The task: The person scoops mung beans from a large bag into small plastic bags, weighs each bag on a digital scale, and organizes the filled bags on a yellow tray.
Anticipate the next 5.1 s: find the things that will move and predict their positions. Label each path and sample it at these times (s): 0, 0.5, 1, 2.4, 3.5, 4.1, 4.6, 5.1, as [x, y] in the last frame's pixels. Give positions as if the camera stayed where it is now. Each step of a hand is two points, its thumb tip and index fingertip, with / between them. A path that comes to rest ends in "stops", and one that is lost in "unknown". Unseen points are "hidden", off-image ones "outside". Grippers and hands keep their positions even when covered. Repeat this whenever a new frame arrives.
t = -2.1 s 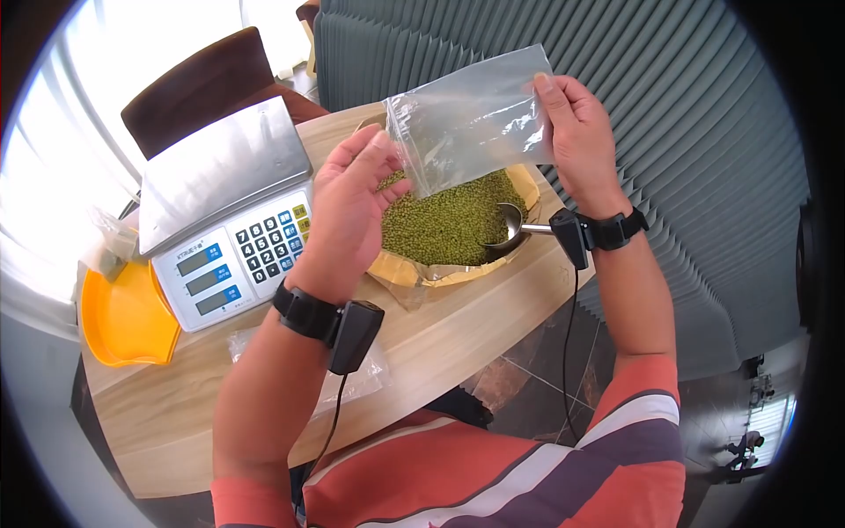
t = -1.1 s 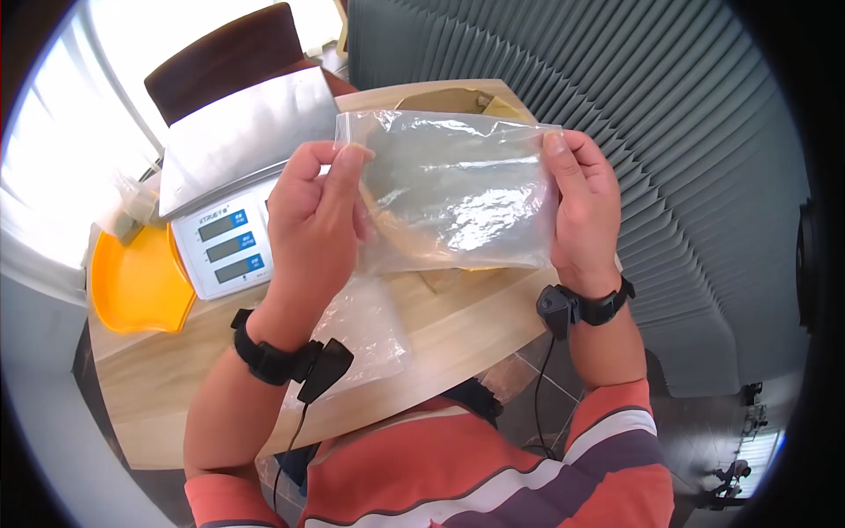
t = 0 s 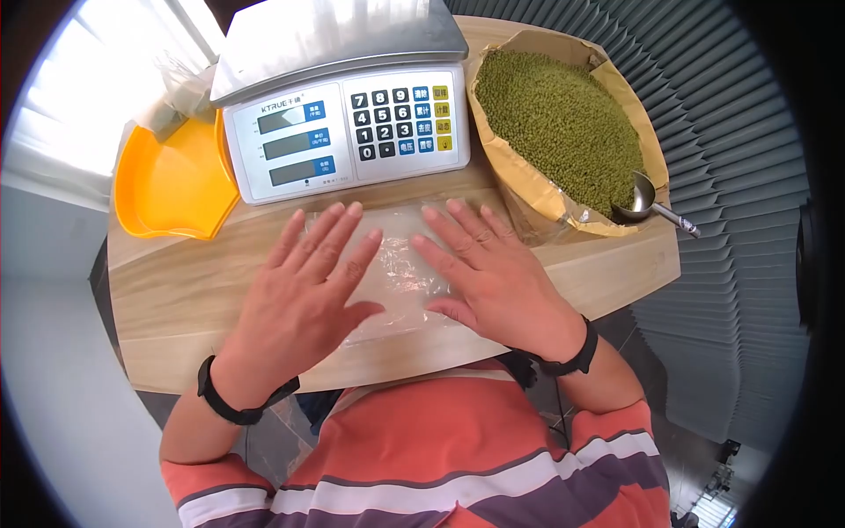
clear zip plastic bag: [189, 90] [189, 90] [189, 90] [178, 78] [521, 109] [572, 100] [651, 112] [655, 99]
left hand: [366, 305]/[379, 234] [369, 316]/[363, 241] [366, 314]/[357, 239] [123, 48]/[119, 46] [628, 27]/[572, 43] [648, 39]/outside outside [321, 195]/[332, 191]
right hand: [441, 301]/[423, 242] [439, 298]/[418, 238] [460, 302]/[434, 235] unknown

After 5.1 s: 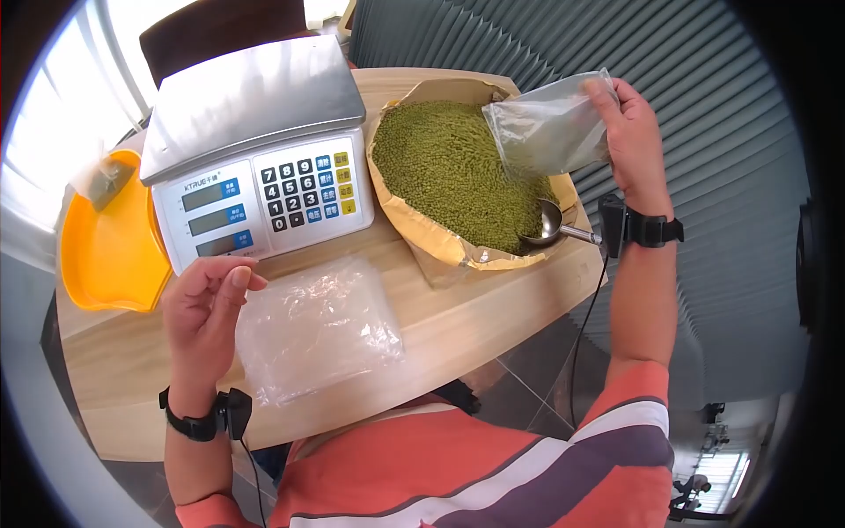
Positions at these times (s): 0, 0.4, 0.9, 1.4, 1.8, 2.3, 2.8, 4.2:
clear zip plastic bag: [552, 128] [547, 113] [549, 109] [545, 118] [553, 112] [554, 116] [564, 104] [543, 93]
left hand: [239, 271]/[249, 266] [251, 284]/[258, 277] [261, 292]/[266, 285] [261, 295]/[266, 290] [262, 296]/[267, 291] [328, 302]/[329, 289] [545, 167]/[531, 174] [515, 145]/[512, 154]
right hand: [592, 82]/[581, 88] [574, 55]/[567, 70] [564, 55]/[564, 68] [576, 66]/[572, 80] [593, 64]/[589, 81] [580, 65]/[576, 77] [610, 45]/[593, 63] [631, 97]/[612, 62]

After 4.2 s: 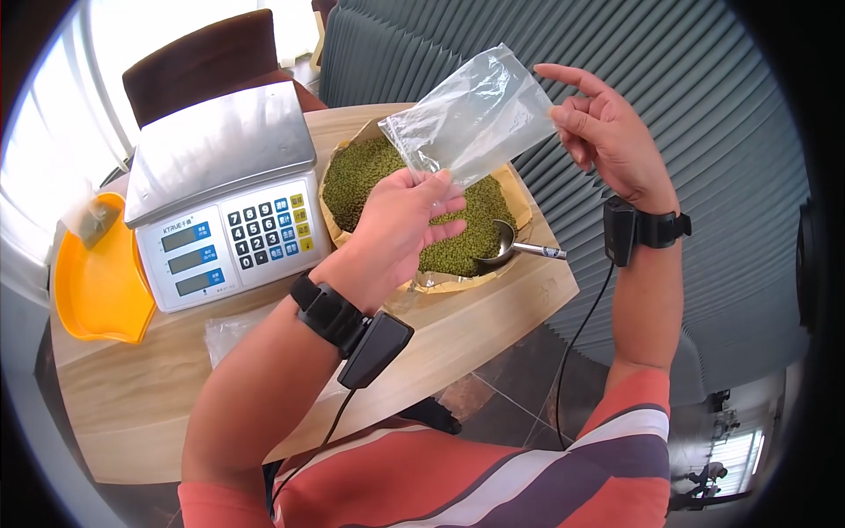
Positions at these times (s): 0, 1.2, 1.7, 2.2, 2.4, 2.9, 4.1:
clear zip plastic bag: [469, 119] [508, 97] [521, 113] [519, 159] [515, 160] [503, 157] [286, 353]
left hand: [447, 172]/[448, 181] [441, 154]/[441, 164] [441, 152]/[412, 143] [424, 133]/[425, 141] [426, 136]/[424, 142] [425, 133]/[429, 139] [232, 372]/[226, 374]
right hand: [554, 106]/[538, 75] [574, 88]/[563, 62] [588, 108]/[571, 74] [585, 110]/[567, 105] [589, 94]/[574, 103] [588, 89]/[577, 105] [350, 309]/[340, 283]

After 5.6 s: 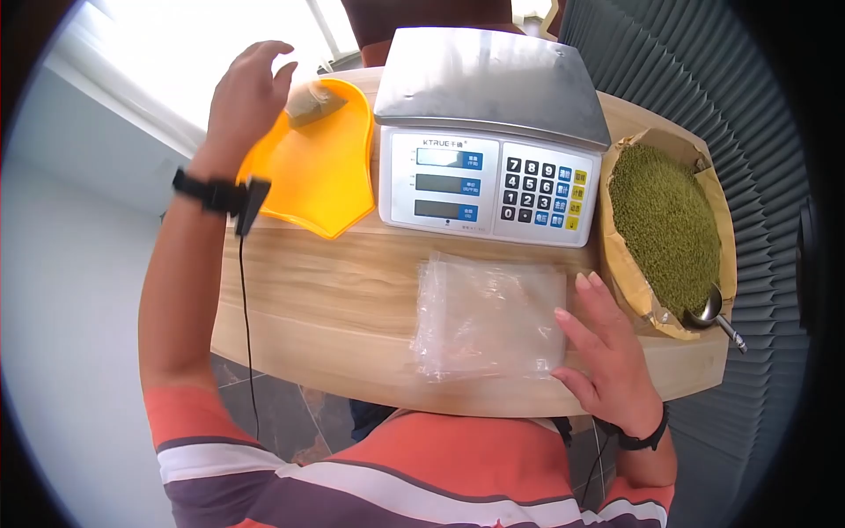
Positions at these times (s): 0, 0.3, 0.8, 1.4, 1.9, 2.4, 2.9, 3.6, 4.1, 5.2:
clear zip plastic bag: [310, 98] [310, 98] [299, 84] [651, 196] [675, 241] [680, 240] [709, 229] [756, 235] [751, 221] [765, 229]
left hand: [292, 64]/[286, 50] [283, 69]/[272, 66] [263, 20]/[237, 30] [740, 110]/[694, 72] [712, 131]/[676, 110] [723, 120]/[688, 110] unknown
right hand: [557, 373]/[558, 315] [567, 381]/[573, 328] [564, 380]/[572, 329] [712, 237]/[648, 183] [724, 266]/[692, 233] [727, 269]/[704, 228] [752, 292]/[731, 221] [788, 245]/[780, 240] [780, 208]/[782, 201] [789, 210]/[787, 200]

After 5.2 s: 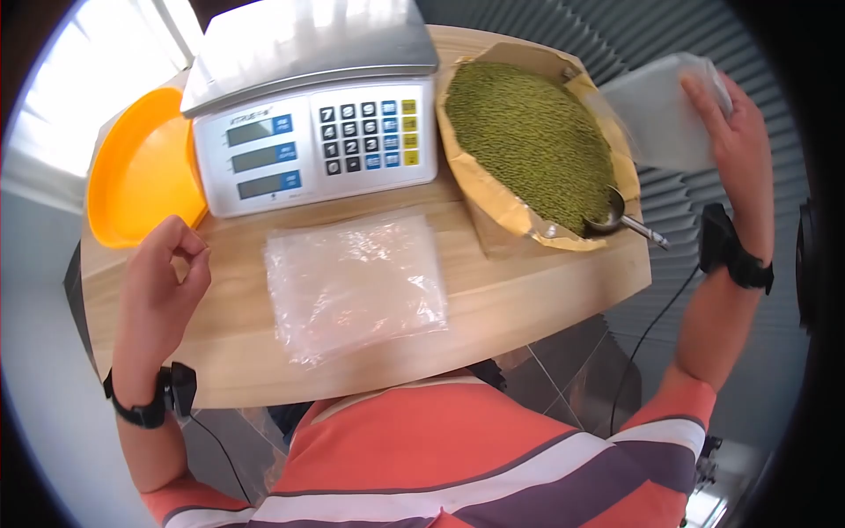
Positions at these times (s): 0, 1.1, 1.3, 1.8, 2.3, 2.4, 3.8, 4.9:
clear zip plastic bag: [660, 114] [657, 94] [627, 66] [632, 76] [630, 81] [629, 82] [656, 111] [686, 117]
left hand: [197, 253]/[192, 249] [597, 83]/[582, 92] [574, 65]/[576, 84] [576, 75]/[574, 93] [567, 79]/[566, 98] [567, 80]/[566, 99] [579, 101]/[569, 115] [573, 119]/[550, 103]
right hand: [687, 83]/[683, 77] [724, 93]/[697, 84] [735, 108]/[708, 92] [695, 106]/[682, 94] [714, 103]/[697, 101] [712, 103]/[696, 105] [705, 88]/[695, 92] [721, 73]/[712, 78]

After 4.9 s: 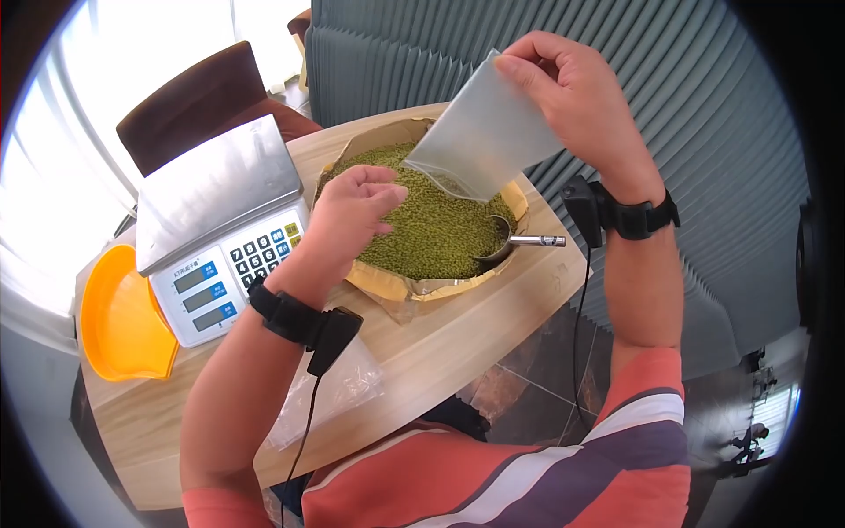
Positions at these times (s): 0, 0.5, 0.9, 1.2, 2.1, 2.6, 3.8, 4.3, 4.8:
clear zip plastic bag: [486, 132] [481, 129] [497, 116] [485, 118] [458, 126] [464, 151] [438, 182] [296, 364] [285, 376]
left hand: [405, 189]/[393, 179] [436, 200]/[431, 203] [433, 203]/[426, 198] [449, 190]/[448, 187] [408, 180]/[405, 173] [394, 151]/[408, 151] [372, 203]/[375, 200] [238, 379]/[233, 375] [233, 389]/[205, 354]
right hand: [501, 62]/[502, 73] [517, 52]/[513, 65] [541, 45]/[534, 57] [551, 45]/[538, 52] [534, 116]/[521, 105] [532, 111]/[533, 127] [516, 120]/[509, 128] [352, 325]/[363, 324] [355, 361]/[345, 335]

